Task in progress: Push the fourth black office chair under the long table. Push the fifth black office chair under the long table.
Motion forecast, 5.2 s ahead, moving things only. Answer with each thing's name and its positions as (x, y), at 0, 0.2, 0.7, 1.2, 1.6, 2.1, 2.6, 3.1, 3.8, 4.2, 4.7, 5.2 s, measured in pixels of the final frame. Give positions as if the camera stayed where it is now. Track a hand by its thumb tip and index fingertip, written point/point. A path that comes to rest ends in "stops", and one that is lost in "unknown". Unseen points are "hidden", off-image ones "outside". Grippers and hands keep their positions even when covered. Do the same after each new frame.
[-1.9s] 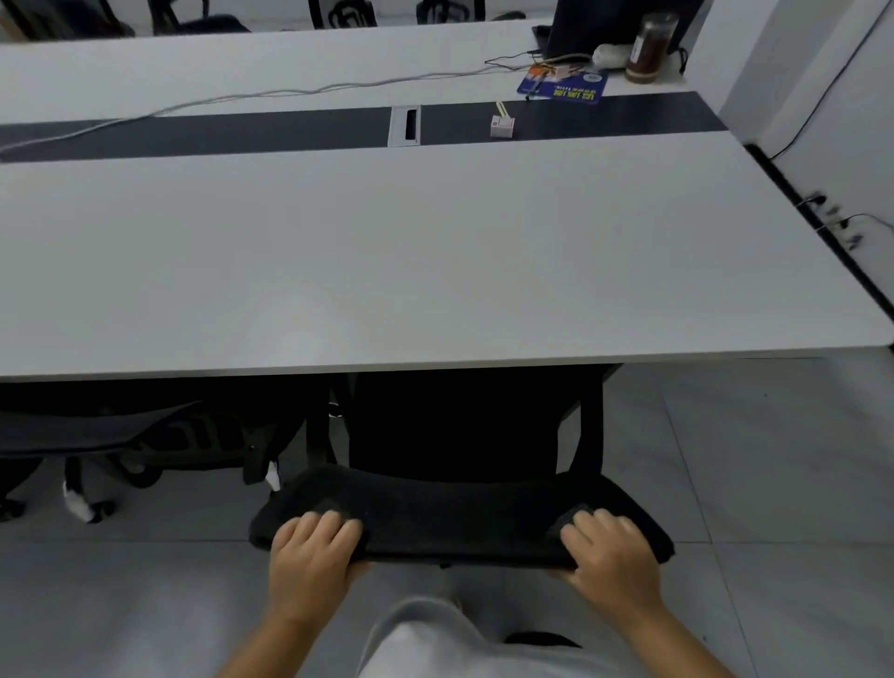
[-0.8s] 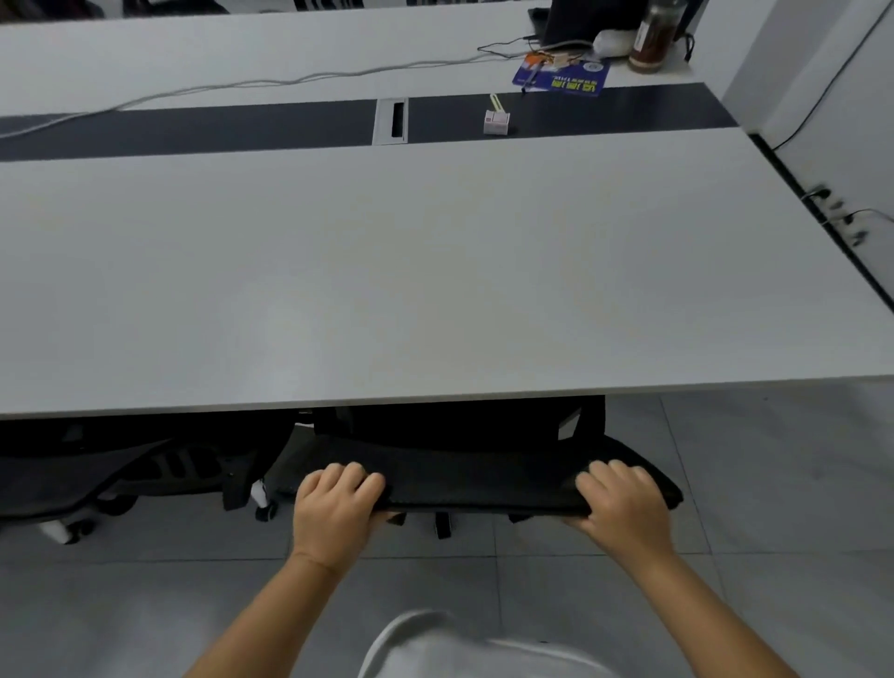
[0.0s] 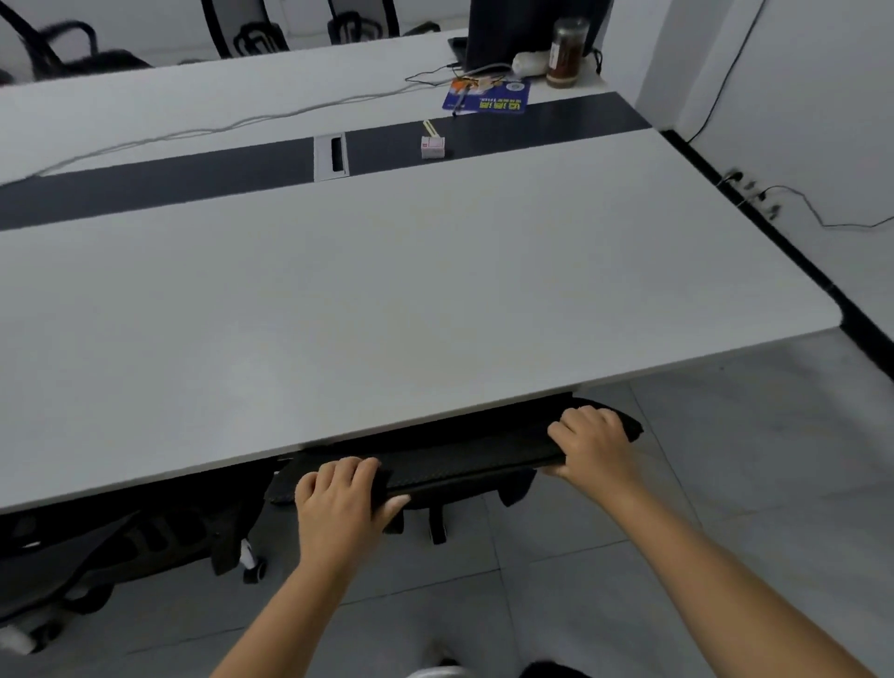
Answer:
black mesh office chair: (454, 461) (436, 450) stops
left hand: (403, 473)/(375, 474) (530, 551)/(526, 525) (828, 558)/(862, 544) outside outside (864, 116)/(862, 108) (737, 42)/(740, 31) (688, 19)/(683, 16) outside outside outside outside
right hand: (540, 474)/(562, 445) (590, 502)/(603, 475) outside outside outside outside (797, 53)/(791, 50) (732, 10)/(725, 14) outside outside outside outside

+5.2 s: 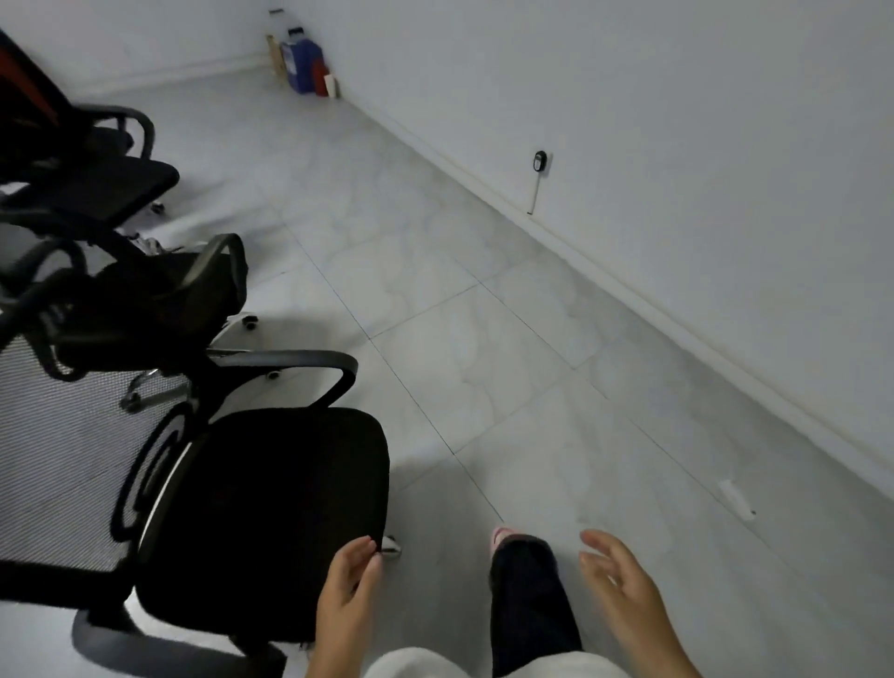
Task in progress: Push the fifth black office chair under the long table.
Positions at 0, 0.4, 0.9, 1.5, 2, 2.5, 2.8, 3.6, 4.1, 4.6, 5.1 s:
black mesh office chair: (210, 503) (210, 503) (210, 503) (152, 526) (233, 464) (267, 445) (275, 440) (215, 463) (66, 543) outside outside
left hand: (378, 558)/(375, 540) (378, 337)/(369, 324) (257, 266)/(246, 250) (14, 273)/(5, 327) (143, 258)/(87, 284) (286, 263)/(292, 285) (295, 275)/(321, 320) (217, 325)/(251, 367) (54, 443)/(63, 486) outside outside
right hand: (573, 558)/(573, 538) (500, 285)/(494, 277) (339, 221)/(331, 215) (118, 215)/(106, 208) (87, 250)/(60, 261) (229, 270)/(206, 270) (260, 261)/(243, 271) (174, 296)/(165, 300) outside/(19, 371) outside outside

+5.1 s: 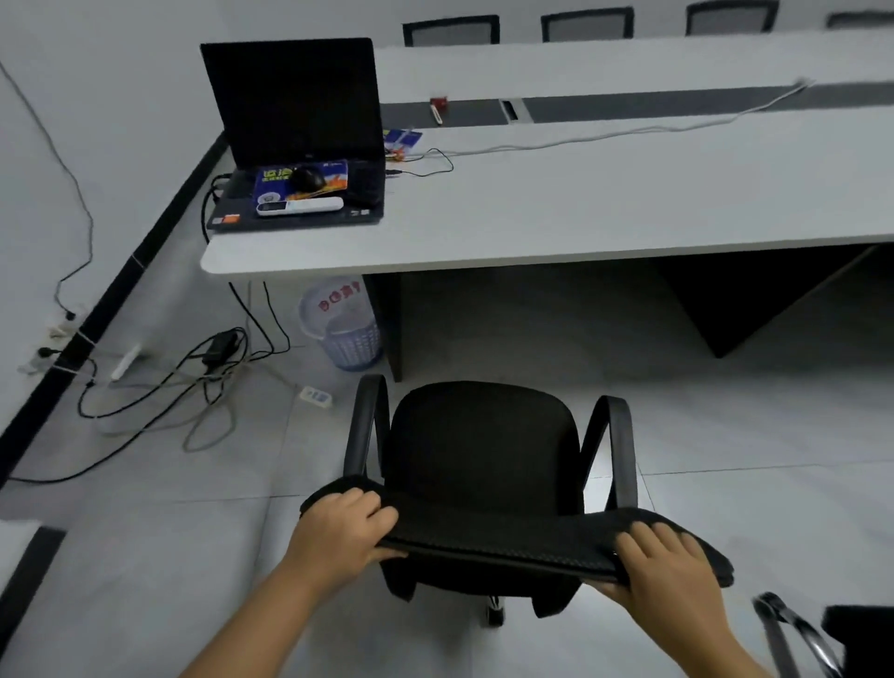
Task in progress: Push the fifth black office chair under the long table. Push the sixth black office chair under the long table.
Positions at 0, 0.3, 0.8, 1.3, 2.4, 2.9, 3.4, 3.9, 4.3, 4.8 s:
black mesh office chair: (486, 496) (492, 451) (487, 379) (485, 392) (487, 351) (491, 330) (488, 330) (565, 348) stops
left hand: (403, 551)/(388, 523) (412, 463)/(398, 444) (439, 355)/(424, 353) (434, 393)/(420, 369) (448, 267)/(419, 291) (460, 243)/(431, 248) (462, 244)/(437, 251) (549, 332)/(563, 319) (615, 456)/(639, 454) outside
right hand: (584, 552)/(623, 560) (569, 459)/(604, 480) (565, 330)/(589, 349) (565, 347)/(596, 365) (548, 272)/(574, 291) (551, 236)/(577, 238) (554, 233)/(576, 240) (602, 310)/(602, 337) (654, 545)/(687, 571) outside

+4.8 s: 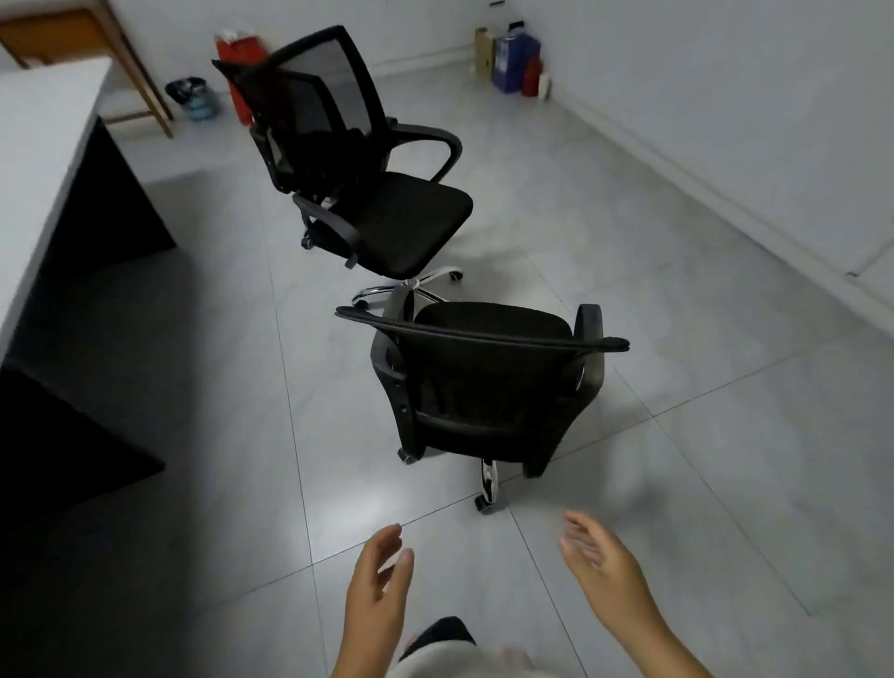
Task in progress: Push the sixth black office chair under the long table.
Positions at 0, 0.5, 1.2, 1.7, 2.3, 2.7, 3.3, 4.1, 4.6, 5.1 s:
black mesh office chair: (486, 377) (486, 377) (506, 391) (517, 373) (534, 359) (547, 351) (506, 358) (356, 449) (237, 475) (156, 489)
left hand: (409, 552)/(412, 532) (440, 323)/(420, 307) (613, 324)/(587, 337) (672, 252)/(650, 291) (708, 222)/(695, 243) (719, 198)/(712, 220) (665, 205)/(671, 233) (411, 323)/(415, 372) (251, 413)/(220, 419) (97, 434)/(48, 441)
right hand: (554, 544)/(555, 521) (530, 334)/(550, 327) (649, 296)/(660, 265) (669, 227)/(671, 224) (670, 204)/(668, 184) (675, 184)/(669, 170) (614, 179)/(595, 177) (386, 261)/(387, 255) (209, 306)/(217, 289) (67, 323)/(74, 308)

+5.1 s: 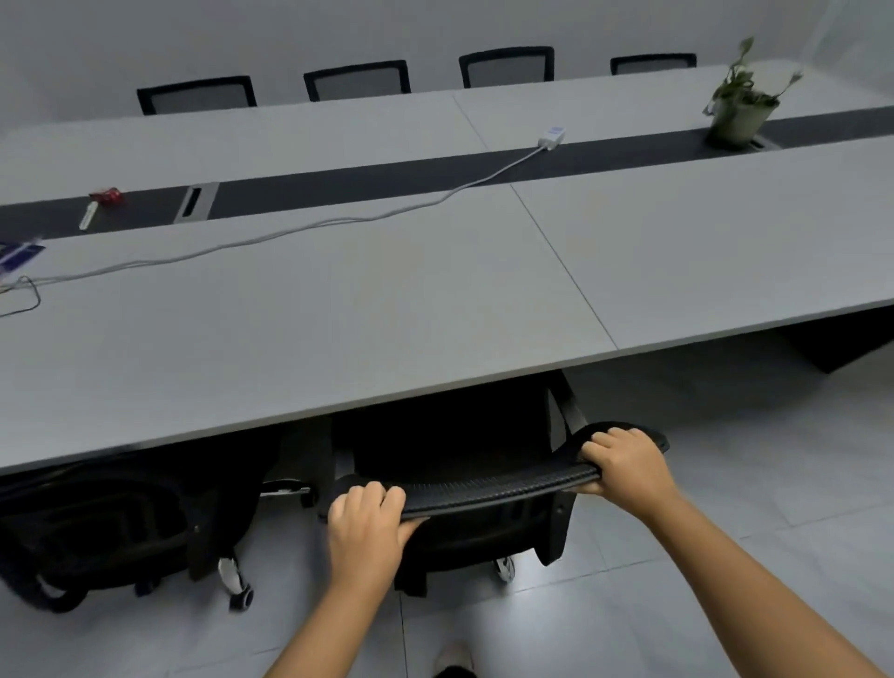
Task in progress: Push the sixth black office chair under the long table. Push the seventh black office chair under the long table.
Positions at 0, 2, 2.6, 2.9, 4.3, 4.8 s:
black mesh office chair: (468, 482) hidden hidden hidden hidden (517, 450)

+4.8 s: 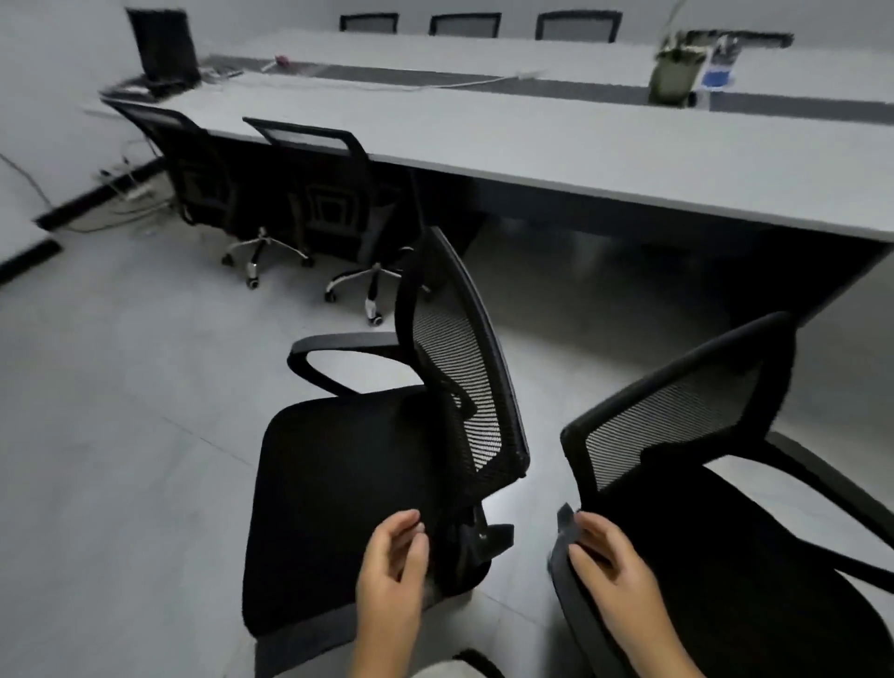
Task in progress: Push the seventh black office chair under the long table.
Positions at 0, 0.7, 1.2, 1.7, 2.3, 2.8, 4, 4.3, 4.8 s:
black mesh office chair: (384, 468) (369, 456) (365, 505) (304, 535) (227, 558) (260, 476) (377, 291) (412, 264) (464, 220)
left hand: (420, 534)/(424, 516) (463, 456)/(457, 384) (359, 607)/(358, 578) (190, 622)/(150, 638) outside (102, 448)/(97, 428) (300, 218)/(288, 232) (348, 189)/(334, 206) (418, 149)/(398, 168)
right hand: (562, 551)/(564, 519) (492, 398)/(481, 362) (424, 516)/(449, 487) (301, 590)/(364, 561) (55, 640)/(144, 652) (183, 466)/(254, 489) (352, 257)/(378, 271) (389, 206)/(420, 237) (469, 186)/(490, 181)

